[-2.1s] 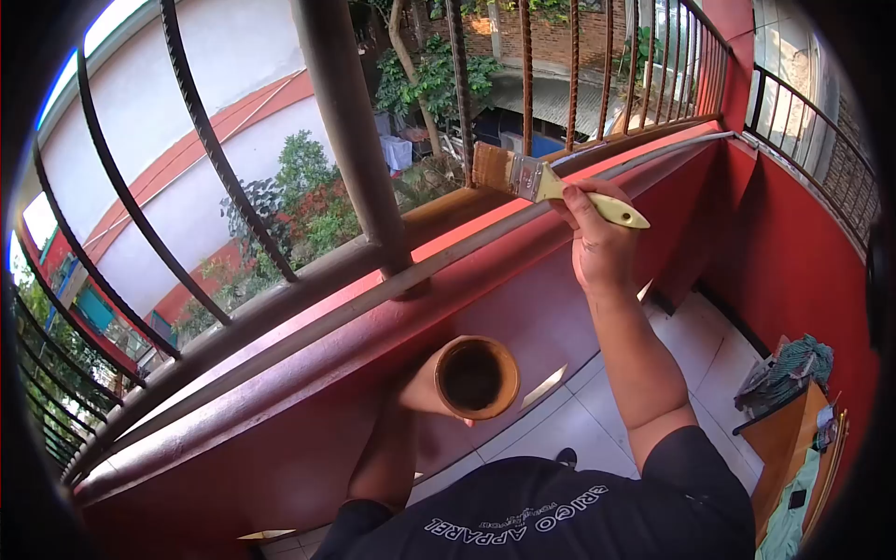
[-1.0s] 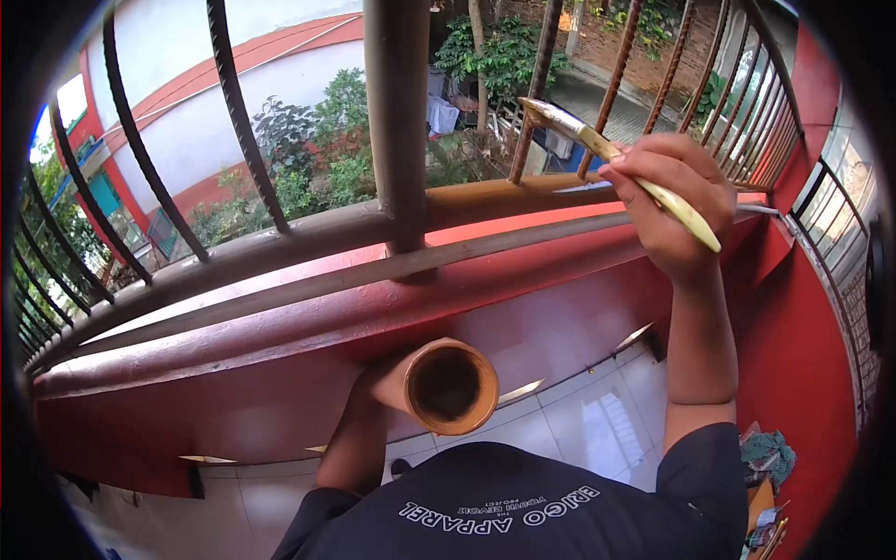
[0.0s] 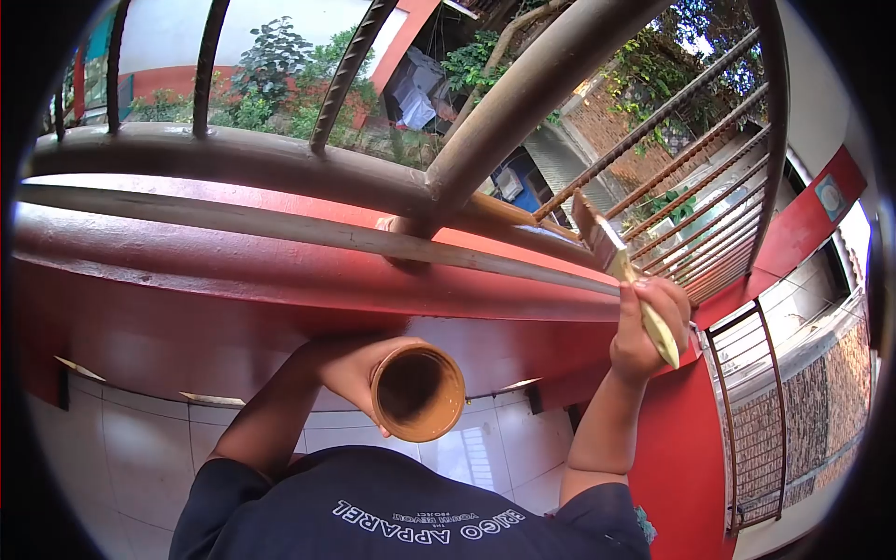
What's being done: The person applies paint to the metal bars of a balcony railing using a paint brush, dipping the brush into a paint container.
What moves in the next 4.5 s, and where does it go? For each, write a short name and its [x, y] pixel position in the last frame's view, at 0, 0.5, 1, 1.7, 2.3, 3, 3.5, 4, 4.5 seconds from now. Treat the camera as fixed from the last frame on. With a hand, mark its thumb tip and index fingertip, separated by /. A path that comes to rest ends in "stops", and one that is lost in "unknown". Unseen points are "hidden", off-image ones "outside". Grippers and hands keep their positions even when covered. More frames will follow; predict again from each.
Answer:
paint brush with pale yellow handle: [623, 269] [624, 230] [566, 224] [573, 245] [650, 218] [616, 270] [606, 254] [666, 203] [655, 242]
right hand: [618, 280]/[634, 280] [632, 228]/[641, 229] [570, 228]/[578, 224] [589, 262]/[579, 254] [673, 228]/[673, 228] [610, 279]/[627, 280] [618, 262]/[627, 256] [673, 219]/[685, 214] [657, 258]/[668, 258]

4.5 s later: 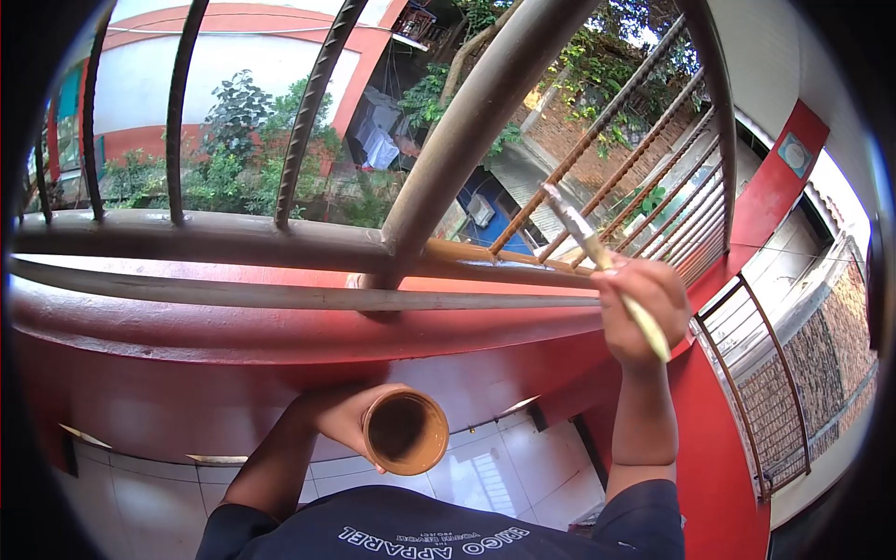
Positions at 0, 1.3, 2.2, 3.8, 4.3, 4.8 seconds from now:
paint brush with pale yellow handle: [598, 258] [625, 204] [637, 175] [637, 174] [671, 198] [661, 168]
right hand: [603, 272]/[612, 270] [632, 210]/[641, 208] [637, 194]/[644, 183] [663, 189]/[663, 186] [694, 212]/[693, 212] [680, 167]/[684, 172]

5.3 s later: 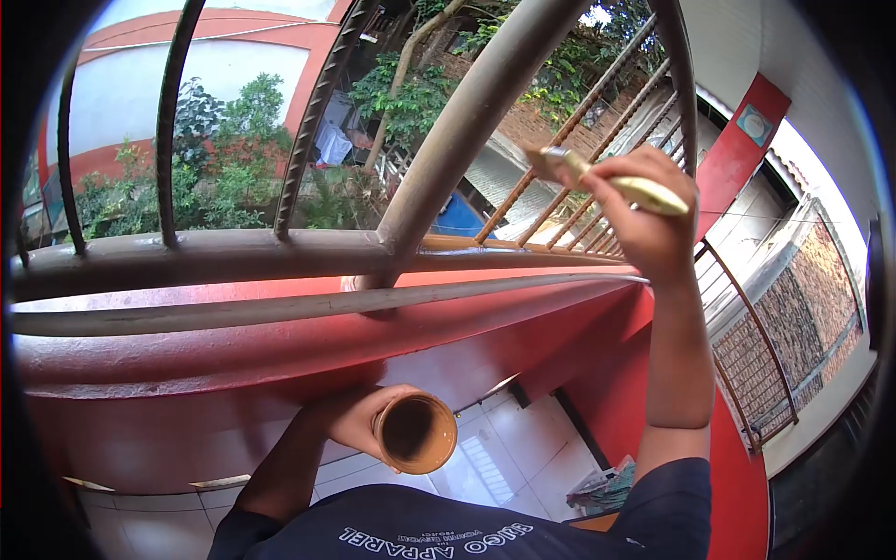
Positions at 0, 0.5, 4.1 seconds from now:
paint brush with pale yellow handle: [588, 174] [605, 169] [640, 163]
right hand: [596, 177]/[603, 170] [610, 186]/[614, 181] [636, 159]/[646, 156]

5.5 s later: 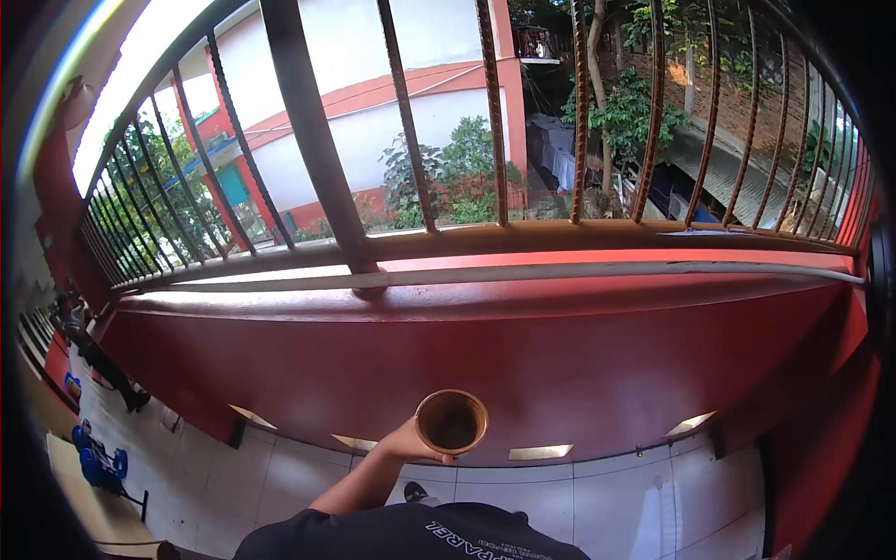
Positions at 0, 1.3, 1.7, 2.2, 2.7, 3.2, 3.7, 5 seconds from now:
paint brush with pale yellow handle: hidden [482, 536] [424, 548] outside outside [376, 532] [430, 541] [466, 86]
cup of brown paint: hidden [357, 473] [369, 502] outside [421, 552] [359, 503] [372, 496] [365, 388]

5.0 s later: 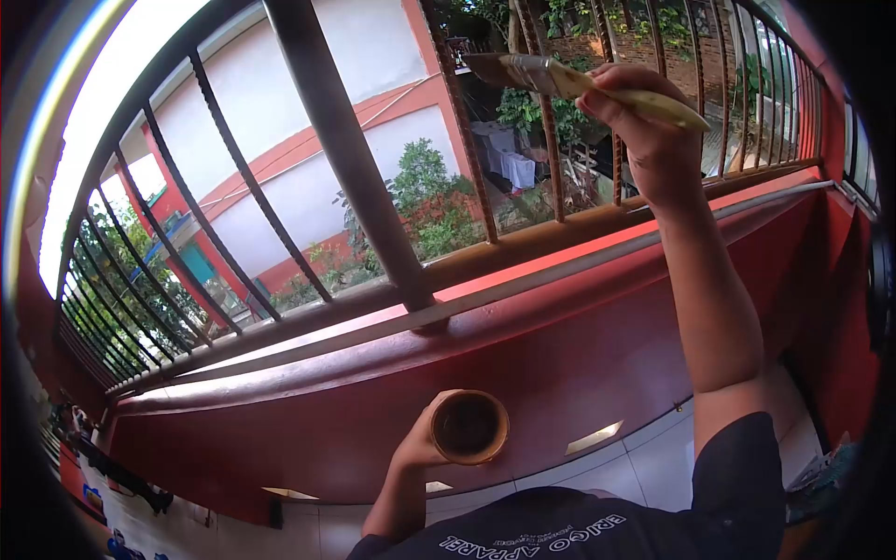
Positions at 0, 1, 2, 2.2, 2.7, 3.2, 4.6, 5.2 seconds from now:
paint brush with pale yellow handle: [574, 84] outside outside outside outside [474, 95] [413, 50] outside
cup of brown paint: [468, 427] [472, 391] [469, 401] [472, 401] [470, 404] [476, 410] [473, 420] [476, 420]
left hand: [480, 467]/[469, 395] [454, 422]/[493, 369] [446, 437]/[485, 376] [450, 437]/[490, 375] [444, 441]/[490, 377] [460, 449]/[498, 381] [456, 453]/[490, 396] [459, 454]/[491, 396]
right hand: [592, 102]/[597, 92] [533, 11]/[534, 7] outside outside outside [481, 74]/[468, 66] [421, 36]/[405, 32] outside

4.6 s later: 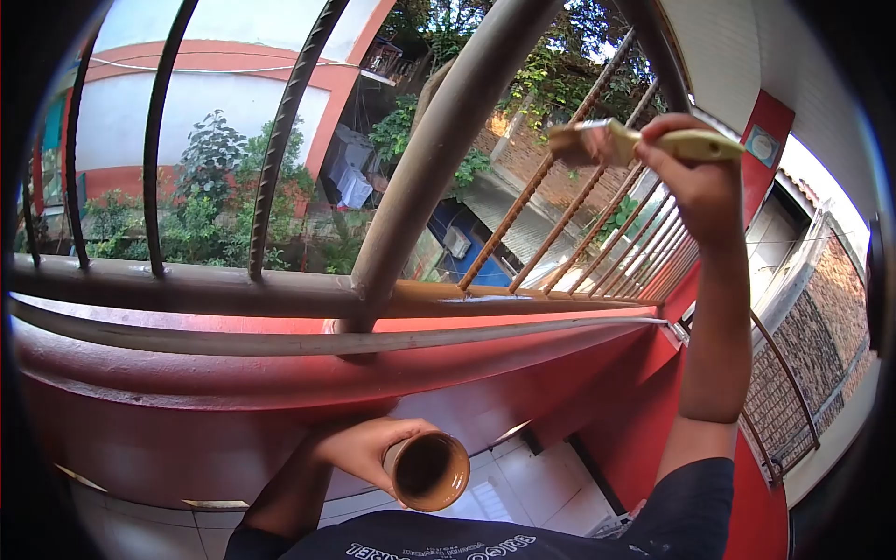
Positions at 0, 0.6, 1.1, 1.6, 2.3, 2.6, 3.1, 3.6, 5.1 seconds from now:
paint brush with pale yellow handle: [630, 144] [688, 107] [683, 136] [653, 145] [683, 129] [634, 207] [571, 241] [624, 127] [604, 405]
cup of brown paint: [426, 469] [426, 469] [426, 467] [428, 465] [426, 461] [430, 461] [431, 463] [431, 469] [446, 460]
left hand: [408, 505]/[445, 444] [407, 505]/[443, 445] [407, 506]/[443, 443] [412, 503]/[446, 440] [412, 504]/[446, 435] [412, 505]/[447, 436] [413, 502]/[446, 438] [409, 505]/[445, 444] [459, 502]/[447, 445]
right hand: [647, 147]/[648, 136] [684, 124]/[689, 114] [672, 150]/[682, 142] [675, 161]/[681, 155] [690, 143]/[697, 139] [644, 197]/[649, 191] [588, 254]/[579, 247] [637, 155]/[632, 143] [613, 417]/[619, 412]

